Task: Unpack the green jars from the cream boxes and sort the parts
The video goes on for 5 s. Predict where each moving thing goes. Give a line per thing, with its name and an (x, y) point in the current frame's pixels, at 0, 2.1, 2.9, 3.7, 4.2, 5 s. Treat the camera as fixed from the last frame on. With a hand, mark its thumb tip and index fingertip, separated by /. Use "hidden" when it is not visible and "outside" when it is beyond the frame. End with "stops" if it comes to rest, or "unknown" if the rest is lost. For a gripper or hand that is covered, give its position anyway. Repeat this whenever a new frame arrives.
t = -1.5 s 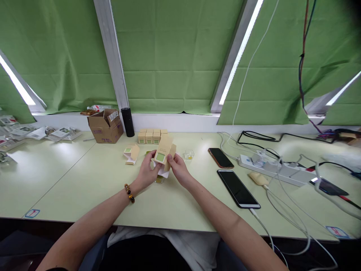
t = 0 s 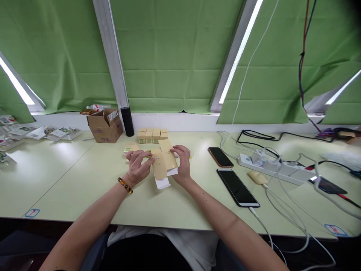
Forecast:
cream cardboard box: (163, 162) (121, 151) stops
green jar base: (159, 174) (159, 174) (159, 173) (162, 157) (160, 156) (157, 151)
clear plastic jar cover: (159, 179) (159, 179) (158, 179) (160, 161) (157, 160) (154, 156)
left hand: (150, 159)/(153, 162) (122, 147)/(116, 150) (150, 149)/(152, 146) (161, 164)/(157, 152) (161, 163)/(155, 152) (152, 154)/(158, 154)
right hand: (168, 161)/(171, 150) (169, 156)/(165, 156) (159, 184)/(155, 168) (163, 159)/(162, 153) (165, 158)/(160, 152) (159, 163)/(160, 152)

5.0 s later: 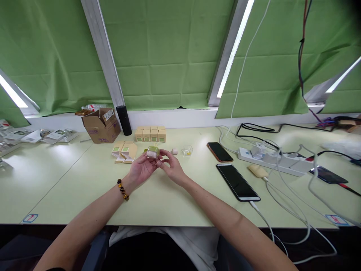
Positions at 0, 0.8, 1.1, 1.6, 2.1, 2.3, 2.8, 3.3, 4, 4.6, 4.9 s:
green jar base: (153, 150) (158, 155) (160, 154) (158, 157) (164, 156) (166, 157) (162, 168) stops
clear plastic jar cover: (151, 155) (155, 157) (156, 157) (155, 159) (154, 159) (152, 159) (147, 152) (149, 151) (154, 155) (158, 159) (177, 143)
pale pink rounded insert: (152, 154) hidden hidden hidden (160, 158) (163, 159) (159, 173) stops
left hand: (149, 153)/(155, 153) (156, 162)/(158, 150) (155, 163)/(158, 152) (158, 163)/(157, 152) (157, 164)/(157, 153) (154, 162)/(153, 152) (151, 155)/(146, 147) (144, 148)/(152, 148) (149, 153)/(153, 147) (158, 163)/(155, 152) (154, 162)/(154, 152)
right hand: (157, 162)/(158, 151) (161, 157)/(163, 151) (159, 159)/(163, 152) (162, 156)/(163, 157) (166, 151)/(169, 155) (166, 152)/(169, 156) (162, 163)/(164, 165) (161, 164)/(161, 167) (166, 156)/(163, 152) (162, 158)/(158, 161) (179, 146)/(175, 149)

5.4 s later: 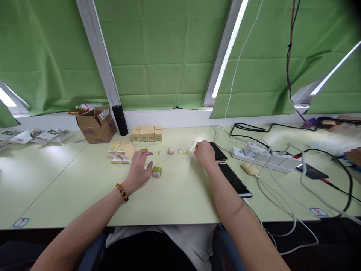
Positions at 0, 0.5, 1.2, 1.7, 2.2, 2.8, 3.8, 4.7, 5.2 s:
green jar base: (157, 170) (157, 170) (157, 170) (157, 170) (157, 168) (156, 156) (156, 159) (151, 152) (157, 157)
clear plastic jar cover: (184, 151) (181, 150) (178, 146) stops
pale pink rounded insert: (156, 174) (156, 174) (156, 174) (156, 174) (156, 173) (155, 158) (154, 163) (151, 156) (152, 158)
left hand: (150, 162)/(153, 155) (150, 162)/(153, 155) (150, 162)/(152, 155) (149, 162)/(152, 155) (157, 177)/(162, 166) (155, 158)/(155, 153) (158, 162)/(156, 152) (148, 156)/(150, 150) (150, 154)/(159, 156)
right hand: (201, 151)/(196, 150) (189, 152)/(187, 146) (184, 149)/(182, 147) (185, 143)/(184, 140) (163, 161)/(162, 162) (161, 163)/(158, 153) (159, 163)/(154, 157) (159, 161)/(159, 150) (155, 162)/(154, 151)

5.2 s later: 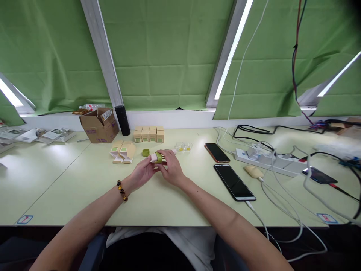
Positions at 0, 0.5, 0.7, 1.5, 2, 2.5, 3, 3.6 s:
green jar base: (159, 157) (158, 157) (158, 158) hidden hidden (158, 158) (158, 163) (155, 171)
pale pink rounded insert: (153, 158) (155, 160) (155, 160) (158, 160) (158, 160) (154, 157) (142, 149) (144, 150)
left hand: (152, 155)/(160, 156) (155, 163)/(159, 154) (156, 163)/(160, 156) (156, 164)/(161, 155) (157, 162)/(161, 156) (153, 161)/(156, 154) (139, 146)/(143, 145) (142, 147)/(145, 145)
right hand: (157, 163)/(156, 152) (157, 161)/(154, 155) (156, 160)/(155, 152) (158, 160)/(153, 157) (158, 157)/(152, 155) (156, 162)/(154, 154) (160, 170)/(157, 159) (163, 177)/(151, 169)

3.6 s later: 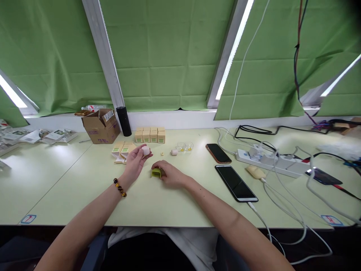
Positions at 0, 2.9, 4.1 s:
pale pink rounded insert: (146, 151) (169, 147) (168, 147)
left hand: (143, 148)/(146, 146) (168, 150)/(168, 151) (167, 150)/(167, 146)
right hand: (164, 177)/(152, 170) (175, 152)/(173, 148) (185, 143)/(182, 141)

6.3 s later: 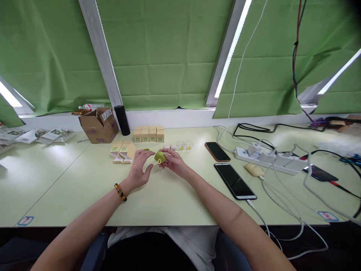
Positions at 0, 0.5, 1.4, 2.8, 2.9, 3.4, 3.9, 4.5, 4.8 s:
left hand: (152, 164)/(155, 154) (156, 163)/(155, 155) (153, 160)/(153, 154) (151, 161)/(153, 162) (151, 161)/(153, 162) (153, 161)/(153, 154) (155, 166)/(155, 152) (154, 162)/(152, 152) (154, 163)/(152, 153)
right hand: (164, 153)/(160, 152) (162, 152)/(157, 156) (155, 164)/(154, 153) (155, 167)/(154, 156) (155, 167)/(154, 156) (156, 163)/(156, 152) (156, 165)/(155, 154) (159, 161)/(157, 155) (160, 161)/(156, 156)

